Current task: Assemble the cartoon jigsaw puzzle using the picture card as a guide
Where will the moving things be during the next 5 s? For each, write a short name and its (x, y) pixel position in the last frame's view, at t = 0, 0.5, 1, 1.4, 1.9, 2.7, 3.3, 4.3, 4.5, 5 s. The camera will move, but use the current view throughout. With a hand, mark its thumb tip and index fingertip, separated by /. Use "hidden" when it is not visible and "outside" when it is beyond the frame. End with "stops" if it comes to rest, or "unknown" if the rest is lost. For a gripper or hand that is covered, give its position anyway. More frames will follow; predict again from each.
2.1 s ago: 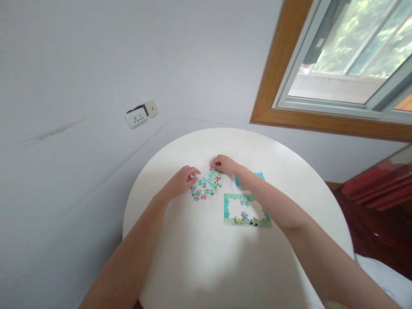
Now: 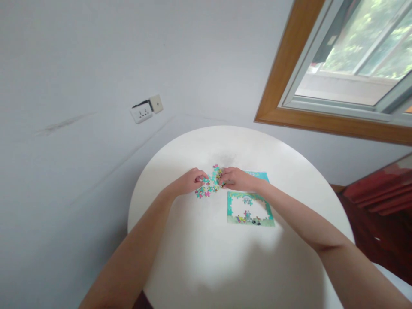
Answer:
pink jigsaw piece: (207, 194) (207, 194) (207, 194) (207, 194) (207, 194) (209, 194) (213, 194) (215, 194) (227, 194) (238, 210)
left hand: (201, 183)/(206, 179) (203, 183)/(207, 179) (204, 183)/(207, 179) (206, 183)/(208, 180) (204, 183)/(208, 179) (203, 187)/(206, 182) (203, 197)/(204, 193) (214, 194)/(211, 197) (226, 199)/(224, 202) (236, 220)/(231, 211)
right hand: (223, 188)/(220, 188) (222, 186)/(221, 186) (223, 186)/(219, 184) (223, 185)/(221, 186) (224, 185)/(222, 187) (210, 196)/(207, 196) (214, 199)/(213, 193) (217, 197)/(216, 196) (231, 198)/(229, 196) (240, 210)/(235, 211)

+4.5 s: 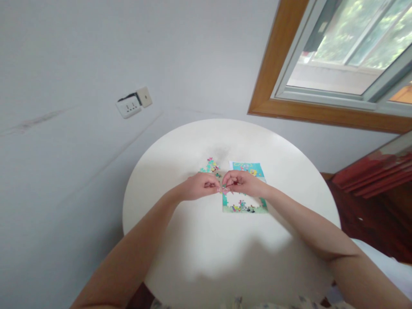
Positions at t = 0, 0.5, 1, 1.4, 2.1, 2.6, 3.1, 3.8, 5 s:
pink jigsaw piece: (221, 186) (232, 201) stops
left hand: (220, 190)/(219, 194) (231, 211)/(226, 202) (232, 209)/(225, 201) (225, 201)/(222, 197) (196, 169)/(193, 168) (193, 180)/(194, 178) (195, 185)/(196, 182) (203, 187)/(201, 190) (189, 182)/(191, 181)
right hand: (225, 190)/(223, 187) (235, 200)/(230, 202) (234, 202)/(232, 202) (235, 194)/(234, 195) (233, 204)/(234, 203) (234, 198)/(233, 200) (235, 188)/(231, 191) (235, 187)/(230, 189) (237, 186)/(231, 187)

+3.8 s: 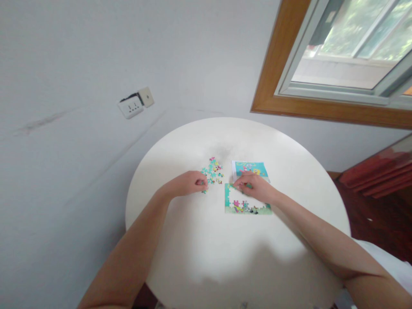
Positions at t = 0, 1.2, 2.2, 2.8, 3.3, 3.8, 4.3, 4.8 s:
left hand: (206, 187)/(204, 190) (191, 182)/(193, 181) (196, 183)/(198, 179) (189, 176)/(192, 174) (194, 179)/(194, 176) stops
right hand: (238, 187)/(233, 189) (240, 186)/(234, 187) (238, 186)/(233, 188) (240, 186)/(234, 188) (240, 186)/(234, 188) (234, 170)/(228, 171) (222, 168)/(219, 166) (222, 167)/(220, 165)

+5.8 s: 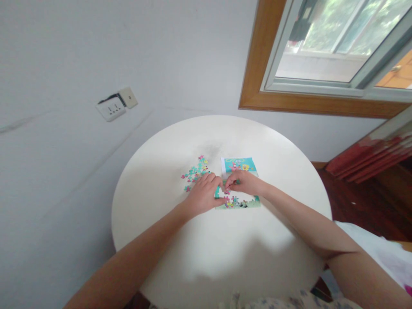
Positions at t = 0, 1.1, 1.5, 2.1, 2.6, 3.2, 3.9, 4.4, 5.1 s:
pink and teal jigsaw piece: (226, 190) (226, 191) (225, 191) (220, 182) (223, 174) stops
left hand: (225, 201)/(221, 189) (209, 181)/(209, 177) (223, 195)/(223, 193) (216, 183)/(217, 185) (200, 167)/(201, 165) (194, 159)/(197, 158) (193, 159)/(196, 157) (194, 159)/(197, 157) (197, 160)/(198, 157)
right hand: (228, 188)/(225, 191) (229, 193)/(227, 191) (229, 192)/(227, 192) (225, 183)/(222, 182) (229, 176)/(223, 174) stops

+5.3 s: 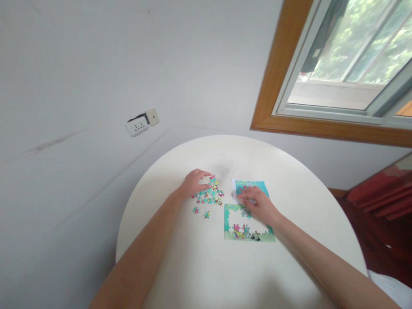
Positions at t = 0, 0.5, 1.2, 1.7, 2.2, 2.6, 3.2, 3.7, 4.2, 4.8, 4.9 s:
teal patterned jigsaw piece: hidden hidden (208, 187) (207, 190) (212, 188) (244, 209) (245, 215) (244, 216) stops
left hand: (211, 186)/(211, 175) (208, 187)/(212, 177) (205, 180)/(208, 174) (204, 179)/(208, 174) (206, 178)/(208, 174) (204, 170)/(207, 167) (240, 240)/(248, 236) (239, 243)/(245, 236) stops
right hand: (244, 199)/(236, 198) (244, 199)/(236, 199) (213, 196)/(208, 192) (208, 196)/(206, 193) (215, 194)/(209, 189) (246, 212)/(243, 211) (246, 218)/(243, 217) (243, 220)/(243, 214) (251, 217)/(250, 215) (249, 217)/(247, 217) (249, 217)/(247, 218)

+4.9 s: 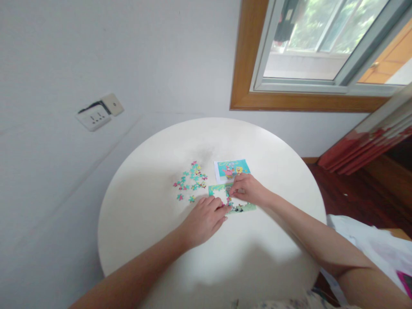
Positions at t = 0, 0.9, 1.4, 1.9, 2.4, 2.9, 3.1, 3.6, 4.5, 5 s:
left hand: (225, 218)/(230, 211) (225, 219)/(231, 212) (225, 218)/(231, 211) (226, 218)/(231, 211) (195, 184)/(198, 183) (185, 182)/(192, 177) (178, 180)/(186, 176) (177, 181)/(186, 177) (180, 188)/(182, 183) (182, 189)/(182, 183)
right hand: (232, 195)/(230, 196) (232, 196)/(229, 200) (233, 198)/(230, 202) (234, 189)/(229, 192) (235, 188)/(230, 190) (238, 180)/(232, 181) (238, 179)/(231, 180) (237, 180)/(230, 180) (235, 182)/(230, 182) (210, 178)/(204, 175)

